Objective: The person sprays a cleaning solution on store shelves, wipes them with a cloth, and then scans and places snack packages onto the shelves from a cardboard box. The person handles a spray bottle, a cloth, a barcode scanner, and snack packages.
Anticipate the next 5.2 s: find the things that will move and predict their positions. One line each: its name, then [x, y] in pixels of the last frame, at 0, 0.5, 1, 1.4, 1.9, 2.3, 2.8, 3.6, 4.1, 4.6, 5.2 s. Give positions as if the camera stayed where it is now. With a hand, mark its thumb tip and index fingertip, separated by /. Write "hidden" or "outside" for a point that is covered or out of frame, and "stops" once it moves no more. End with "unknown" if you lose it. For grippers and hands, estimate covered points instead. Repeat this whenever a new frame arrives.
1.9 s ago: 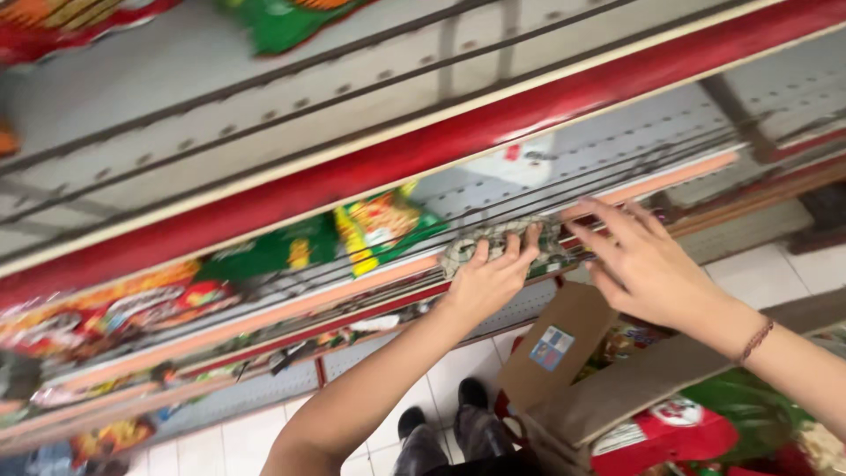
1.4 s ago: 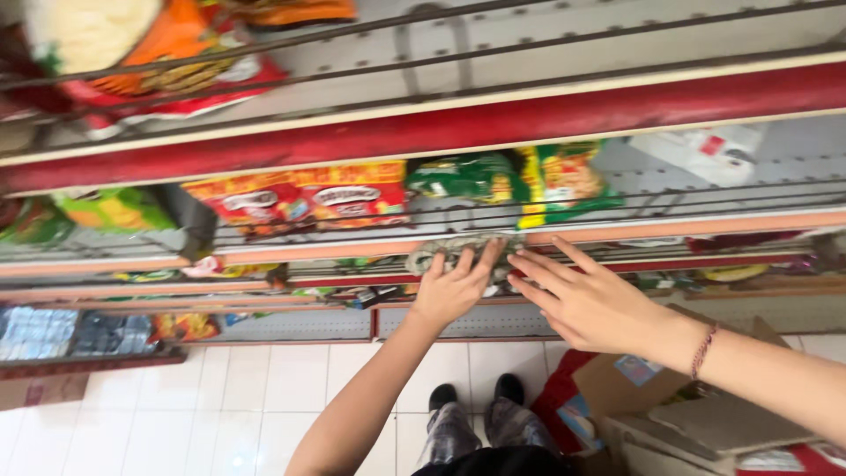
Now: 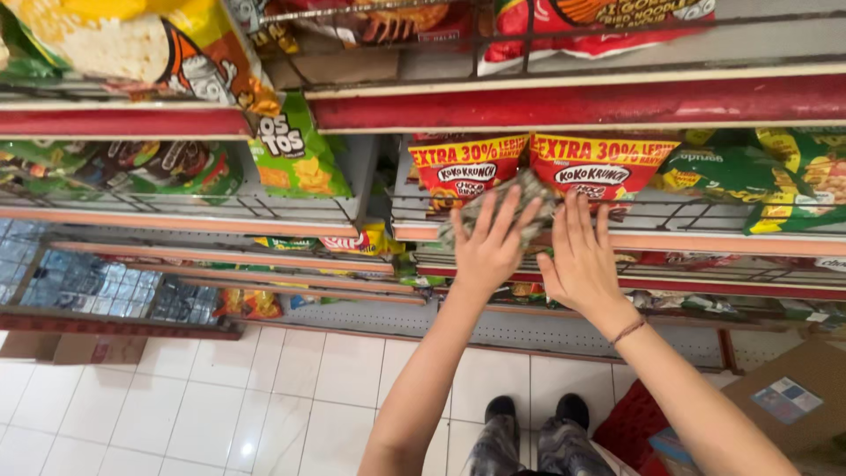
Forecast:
grey checked cloth: [502, 213] [489, 227] [531, 236] [653, 237] [700, 238] [797, 244] outside outside outside outside outside
left hand: [519, 225]/[533, 198] [494, 241]/[511, 217] [557, 261]/[573, 237] [652, 286]/[689, 251] [679, 282]/[721, 254] [767, 287]/[813, 254] outside outside outside outside outside
right hand: [539, 253]/[560, 204] [538, 258]/[564, 210] [574, 261]/[603, 219] [661, 294]/[694, 268] [753, 294]/[801, 274] [844, 294]/outside outside outside [843, 406]/outside outside outside

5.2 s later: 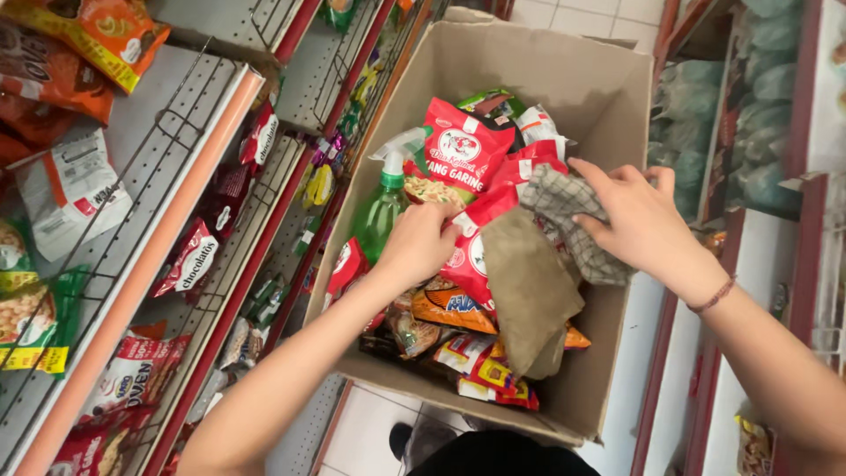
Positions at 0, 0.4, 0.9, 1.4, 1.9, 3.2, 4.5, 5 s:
grey checked cloth: [578, 222] [591, 252] stops
olive-brown cloth: [530, 291] [530, 291] [512, 305] [506, 300] [506, 300] [506, 300] [507, 151] [429, 243]
green spray bottle: [383, 208] [383, 208] [383, 208] [389, 234] [468, 130] [577, 98] stops
red Kacang Garing peanut bag: [484, 238] [533, 218] [571, 183] [621, 187] [614, 233] [668, 253] [559, 236] [609, 216]
left hand: [459, 226]/[459, 212] [496, 185]/[496, 176] [508, 303]/[484, 286] [405, 177]/[373, 136] [439, 94]/[429, 78] [473, 264]/[503, 216] [483, 251]/[531, 159] [411, 278]/[459, 258]
right hand: [580, 223]/[578, 161] [540, 255]/[519, 202] [606, 178]/[607, 157] [685, 164]/[661, 136] [686, 207]/[659, 183] [750, 261]/[740, 229] [601, 223]/[557, 183] [744, 237]/[694, 164]

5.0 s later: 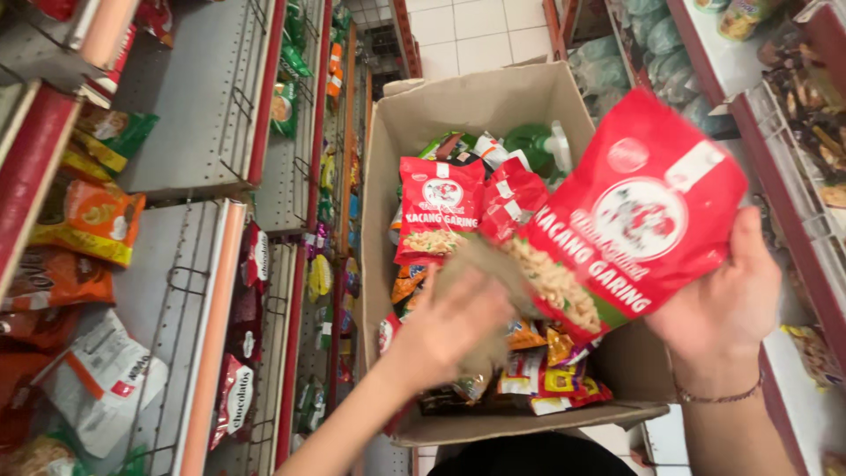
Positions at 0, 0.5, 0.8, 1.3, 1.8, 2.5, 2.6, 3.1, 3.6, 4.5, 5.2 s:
grey checked cloth: [546, 189] [546, 189] hidden hidden hidden [574, 265] [571, 252] [548, 160] [545, 205] [524, 239] [587, 230]
olive-brown cloth: [478, 304] [462, 287] [532, 302] [570, 209] [553, 256] [472, 281] stops
red Kacang Garing peanut bag: [624, 222] [552, 238] [586, 223] [599, 235] [583, 207] [691, 200] [718, 187] [620, 185] [563, 166] [576, 176] [600, 195]
left hand: [468, 343]/[509, 307] [489, 317]/[470, 249] [499, 363]/[556, 336] [555, 304]/[597, 235] [535, 333]/[580, 294] [540, 296]/[598, 268] [552, 263]/[583, 240] [622, 225]/[608, 156] [565, 267]/[598, 235] [561, 291]/[589, 262] [592, 278]/[647, 239]
right hand: [755, 201]/[681, 159] [644, 221]/[636, 170] [630, 238]/[604, 214] [620, 250]/[570, 227] [651, 209]/[586, 192] [811, 167]/[752, 130] [844, 169]/[782, 127] [664, 172]/[600, 152] [626, 159]/[572, 144] [649, 175]/[584, 152] [673, 178]/[614, 176]

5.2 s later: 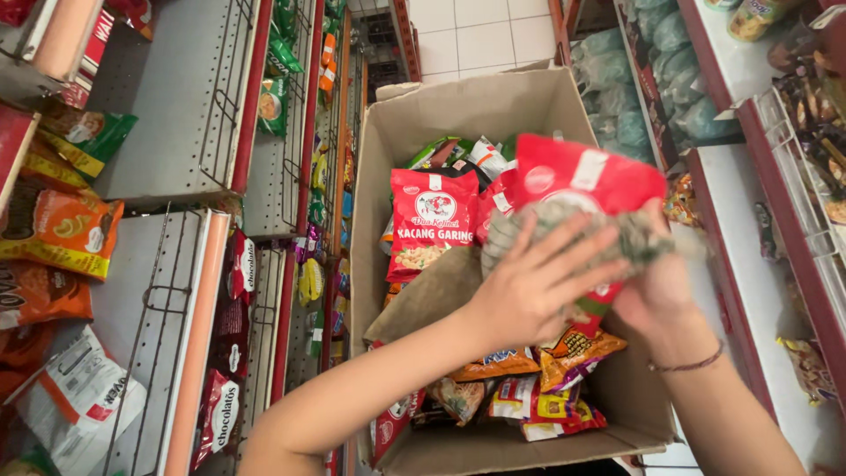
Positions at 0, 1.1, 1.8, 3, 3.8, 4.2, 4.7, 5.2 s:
grey checked cloth: [575, 241] [535, 355] stops
red Kacang Garing peanut bag: [582, 212] [614, 190] [612, 188] [402, 281] outside hidden hidden hidden
black barcode scanner: hidden hidden [464, 159] outside outside hidden hidden hidden
left hand: [566, 298]/[620, 263] [486, 133]/[490, 137] [445, 182]/[436, 144] outside outside unknown
right hand: [654, 199]/[597, 192] [620, 237]/[622, 201] [623, 229]/[623, 200] [436, 339]/[437, 287] outside outside unknown

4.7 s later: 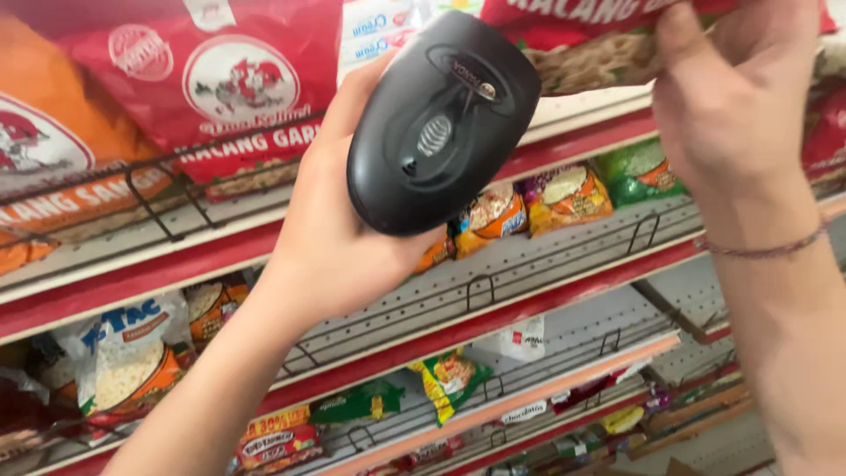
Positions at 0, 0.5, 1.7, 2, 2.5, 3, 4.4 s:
red Kacang Garing peanut bag: [601, 20] outside outside [476, 22] [476, 22] [476, 22] hidden
black barcode scanner: [440, 126] [440, 90] [459, 73] [452, 82] [500, 84] [713, 223] outside
left hand: [448, 217]/[412, 64] [435, 200]/[429, 24] [446, 161]/[458, 100] [443, 156]/[433, 127] [488, 162]/[476, 67] [720, 289]/[714, 231] outside/[834, 428]
right hand: [667, 17]/outside [577, 32]/outside [546, 49]/outside [550, 53]/outside [568, 69]/[577, 29] [714, 284]/[741, 240] outside

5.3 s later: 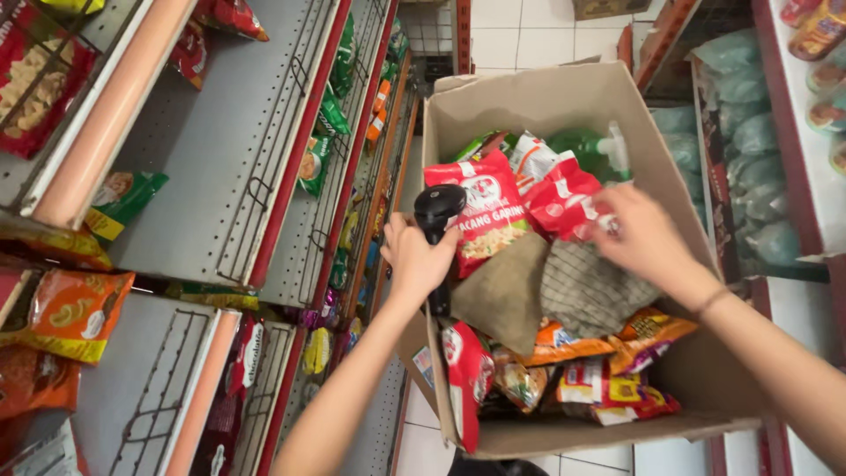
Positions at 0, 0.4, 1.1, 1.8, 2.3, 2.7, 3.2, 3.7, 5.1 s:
red Kacang Garing peanut bag: [481, 209] [507, 234] [522, 230] [373, 316] [282, 416] outside outside hidden hidden
black barcode scanner: [439, 214] [447, 229] [403, 283] [369, 475] outside outside outside hidden hidden
left hand: [457, 234]/[436, 232] [461, 240]/[461, 234] [404, 298]/[438, 262] outside/[373, 414] outside outside outside unknown
right hand: [593, 227]/[597, 201] [509, 227]/[511, 209] [520, 174]/[505, 163] [449, 317]/[403, 324] [331, 437]/[309, 415] outside outside outside unknown

